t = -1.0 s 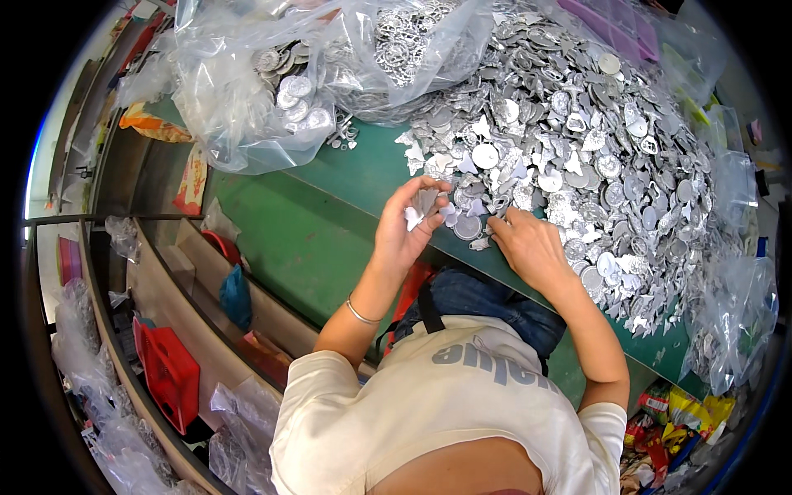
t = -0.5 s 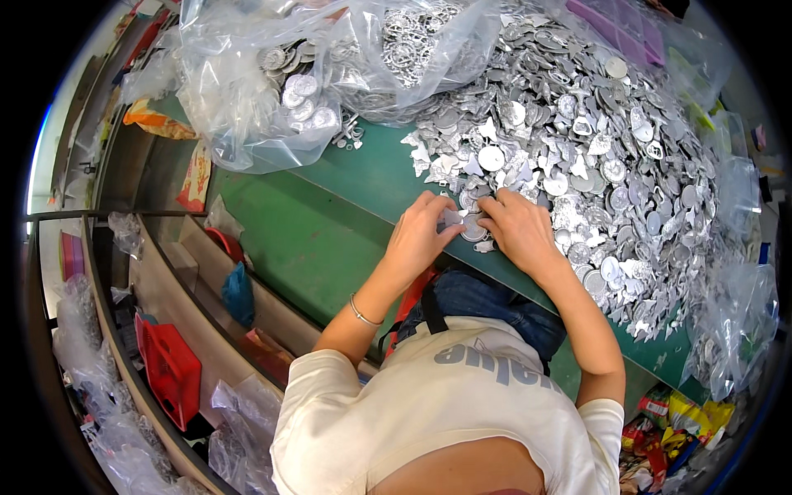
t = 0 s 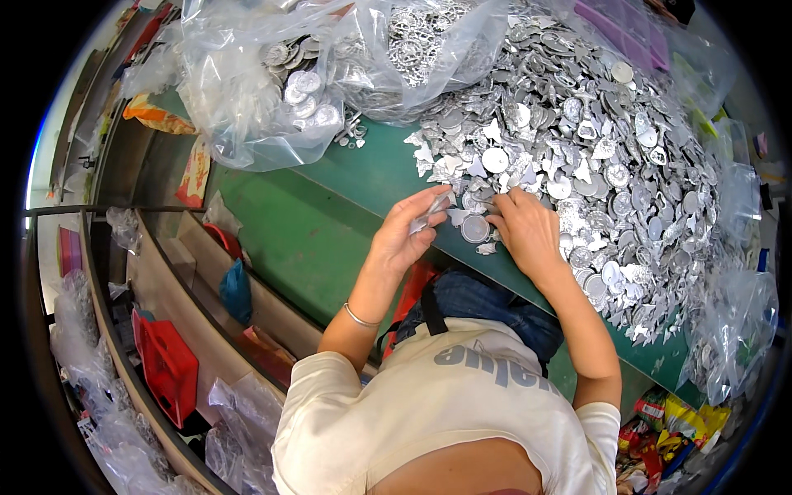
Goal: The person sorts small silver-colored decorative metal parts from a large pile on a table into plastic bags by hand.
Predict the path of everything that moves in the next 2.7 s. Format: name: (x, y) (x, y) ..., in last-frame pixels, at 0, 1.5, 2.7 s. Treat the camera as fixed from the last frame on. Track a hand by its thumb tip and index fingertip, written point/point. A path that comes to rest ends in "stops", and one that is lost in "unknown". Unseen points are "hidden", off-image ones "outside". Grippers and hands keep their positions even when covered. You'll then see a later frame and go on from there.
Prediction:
handful of flat silver metal pieces: (428, 214) (422, 209) (404, 167)
left hand: (431, 190)/(448, 185) (428, 171)/(429, 188) (422, 166)/(429, 154)
right hand: (493, 219)/(499, 208) (483, 176)/(493, 168) (460, 192)/(472, 188)

